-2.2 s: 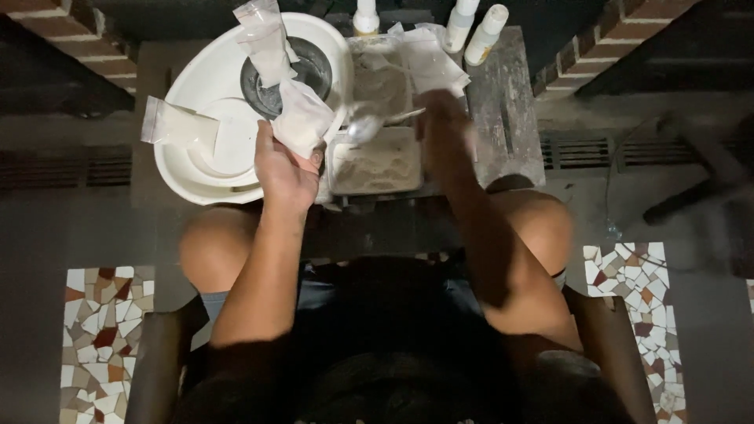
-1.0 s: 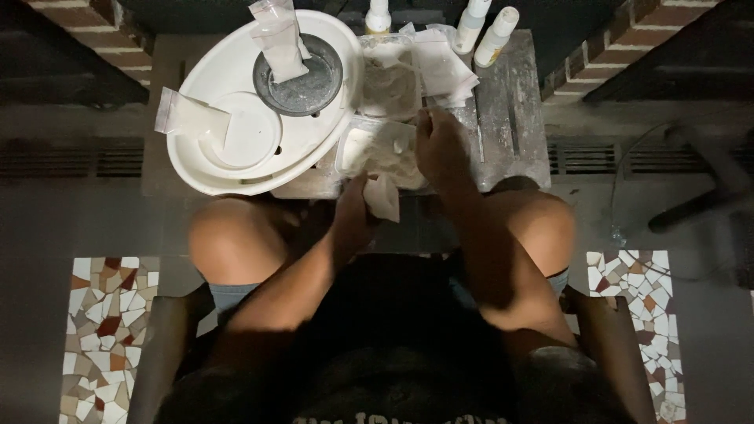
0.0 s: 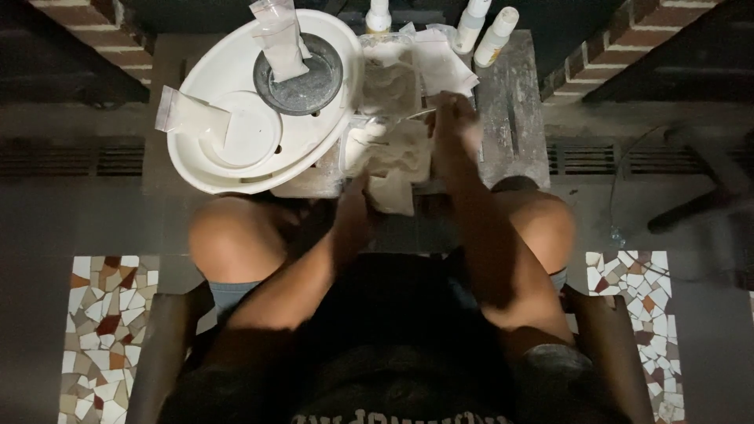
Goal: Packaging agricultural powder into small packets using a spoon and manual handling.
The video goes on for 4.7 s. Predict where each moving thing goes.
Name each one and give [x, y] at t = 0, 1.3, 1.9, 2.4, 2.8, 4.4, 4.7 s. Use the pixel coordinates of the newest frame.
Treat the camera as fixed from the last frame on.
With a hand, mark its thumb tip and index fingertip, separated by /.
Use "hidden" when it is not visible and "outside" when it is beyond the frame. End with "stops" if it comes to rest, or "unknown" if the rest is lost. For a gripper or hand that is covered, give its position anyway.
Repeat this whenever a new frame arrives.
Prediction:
small clear zip bag of white powder: [391, 193] [349, 137] [332, 128] [340, 132] [352, 132] [387, 119] [391, 111]
metal spoon: [398, 120] [413, 102] [409, 135] [400, 134] hidden hidden hidden
left hand: [370, 164]/[384, 171] [313, 129]/[337, 133] [294, 124]/[321, 127] [299, 124]/[328, 129] [309, 124]/[335, 131] [361, 146]/[375, 150] [360, 135]/[375, 139]
right hand: [443, 98]/[430, 103] [456, 98]/[449, 107] [421, 145]/[438, 147] [422, 136]/[437, 132] [399, 112]/[404, 96] [401, 114]/[407, 115] [391, 117]/[399, 123]

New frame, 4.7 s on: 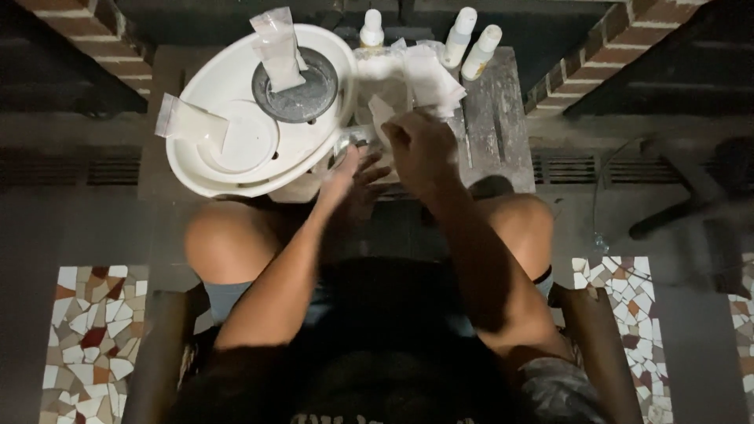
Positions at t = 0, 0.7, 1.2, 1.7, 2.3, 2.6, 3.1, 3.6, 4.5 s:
small clear zip bag of white powder: [384, 120] [367, 132] [375, 130] [364, 149] [358, 146] [358, 143] [351, 148] [349, 148] [334, 144]
left hand: [354, 144]/[368, 148] [331, 137]/[337, 132] [325, 137]/[340, 131] [336, 141]/[351, 145] [320, 131]/[344, 136] [314, 131]/[334, 137] [310, 133]/[327, 138] [309, 142]/[325, 146] [293, 136]/[314, 132]
right hand: [385, 126]/[391, 132] [386, 119]/[393, 118] [384, 119]/[393, 126] [372, 130]/[381, 131] [365, 149]/[376, 140] [366, 158]/[372, 155] [359, 166]/[382, 176] [360, 165]/[383, 173] [420, 125]/[414, 104]

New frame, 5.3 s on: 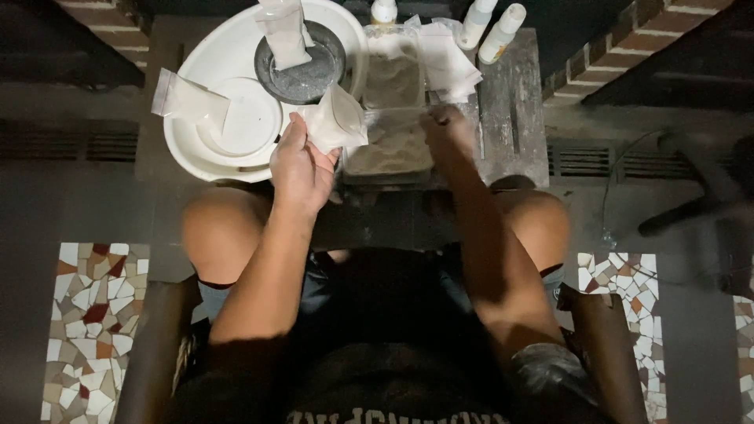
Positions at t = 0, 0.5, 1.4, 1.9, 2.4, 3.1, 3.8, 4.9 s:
small clear zip bag of white powder: [335, 121] [334, 121] [335, 118] [352, 127] [337, 118] [330, 119] [340, 123] [357, 122]
metal spoon: [406, 122] [386, 126] [424, 91] [415, 101] [426, 90] [387, 129] [427, 97] [411, 107]
left hand: [294, 112]/[314, 107] [296, 115]/[318, 111] [298, 119]/[302, 112] [315, 122]/[327, 124] [295, 119]/[320, 119] [290, 116]/[315, 116] [298, 122]/[314, 118] [314, 123]/[336, 108]
right hand: [423, 117]/[426, 118] [404, 110]/[398, 119] [497, 74]/[477, 80] [463, 85]/[447, 90] [496, 81]/[468, 80] [399, 120]/[399, 123] [501, 77]/[480, 84] [450, 97]/[436, 109]

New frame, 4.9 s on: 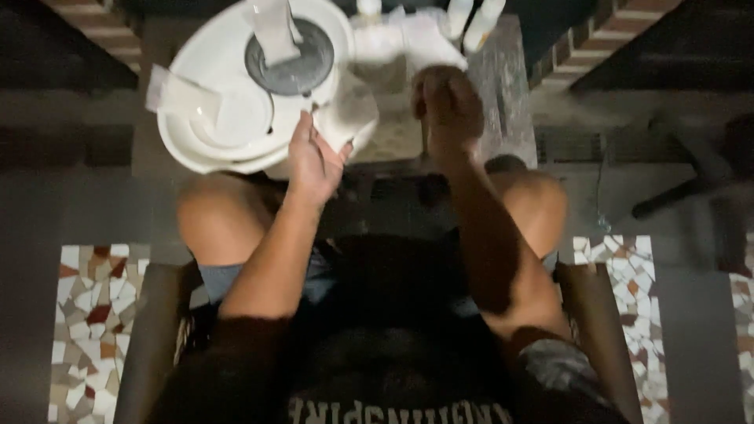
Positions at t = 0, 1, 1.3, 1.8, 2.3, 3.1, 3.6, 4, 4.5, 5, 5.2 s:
small clear zip bag of white powder: [346, 115] [313, 111] [314, 102] [326, 112] [339, 116] [332, 107] [347, 122] [375, 113] [362, 118] [345, 110] [344, 108]
metal spoon: [395, 94] [393, 130] [395, 122] [405, 80] [390, 95] [383, 132] hidden hidden hidden hidden hidden
left hand: [304, 117]/[326, 102] [269, 96]/[286, 96] [271, 111]/[292, 97] [284, 107]/[306, 110] [295, 107]/[321, 105] [289, 105]/[318, 106] [310, 105]/[338, 104] [363, 124]/[338, 105] [374, 147]/[361, 159] [344, 115]/[347, 102] [337, 110]/[349, 104]
right hand: [431, 83]/[419, 95] [412, 104]/[408, 123] [420, 97]/[413, 108] [472, 58]/[454, 76] [432, 76]/[419, 78] [406, 106]/[426, 93] [362, 114]/[366, 107] [384, 119]/[390, 114] [379, 110]/[387, 99] [355, 133]/[364, 110] [361, 135]/[368, 117]

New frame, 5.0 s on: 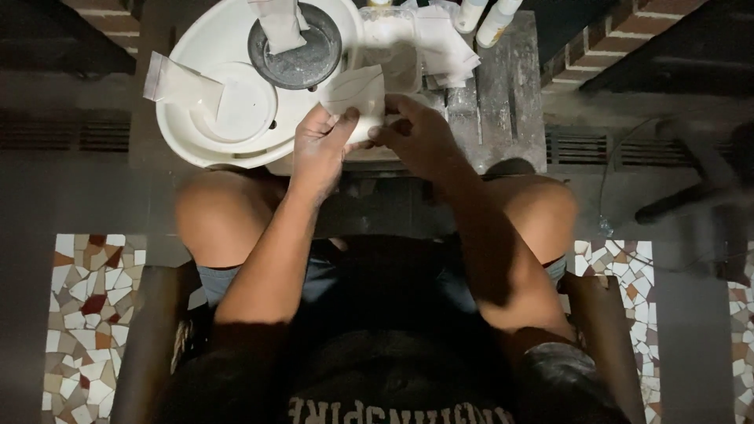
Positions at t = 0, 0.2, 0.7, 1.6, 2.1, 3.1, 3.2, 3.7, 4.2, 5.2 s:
small clear zip bag of white powder: [356, 102] [354, 100] [364, 110] [375, 111] [371, 102] [356, 114] [356, 117] [337, 113] [319, 107] [313, 116]
metal spoon: hidden hidden hidden hidden hidden hidden hidden hidden [393, 121] [376, 123]
left hand: [355, 108]/[358, 94] [348, 104]/[361, 97] [354, 108]/[362, 110] [345, 106]/[358, 112] [343, 114]/[348, 134] [312, 100]/[333, 101] [311, 102]/[332, 103] [299, 97]/[324, 93] [277, 84]/[309, 85] [287, 86]/[307, 100]
right hand: [365, 128]/[374, 103] [371, 130]/[378, 110] [385, 110]/[391, 109] [396, 95]/[401, 100] [395, 101]/[408, 103] [368, 133]/[373, 132] [373, 134]/[375, 137] [380, 133]/[371, 110] [415, 129]/[434, 127] [392, 110]/[386, 116]

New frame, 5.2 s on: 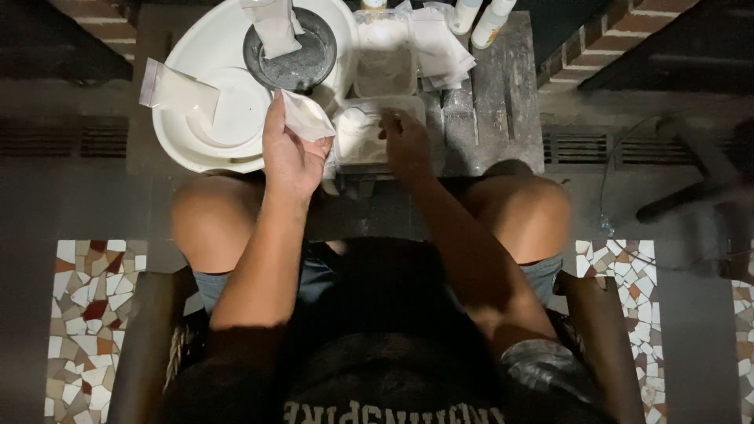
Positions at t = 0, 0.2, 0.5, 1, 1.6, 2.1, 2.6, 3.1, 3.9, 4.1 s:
small clear zip bag of white powder: [306, 119] [306, 118] [308, 120] [320, 112] [338, 115] [345, 110] [315, 100] [319, 103] [336, 118] [338, 118]
metal spoon: [371, 125] [374, 120] [384, 114] [415, 84] [406, 89] [386, 98] [395, 115] [385, 121] [416, 86] [416, 87]
left hand: [279, 89]/[300, 103] [280, 92]/[299, 103] [281, 89]/[299, 102] [292, 96]/[307, 99] [307, 99]/[319, 101] [300, 104]/[330, 105] [275, 100]/[303, 98] [279, 97]/[308, 96] [302, 105]/[319, 109] [304, 104]/[321, 110]
right hand: [387, 112]/[382, 118] [389, 109]/[382, 124] [403, 102]/[397, 117] [476, 65]/[456, 78] [445, 72]/[429, 86] [419, 85]/[401, 94] [435, 83]/[424, 92] [401, 105]/[398, 123] [463, 63]/[449, 79] [458, 64]/[447, 82]

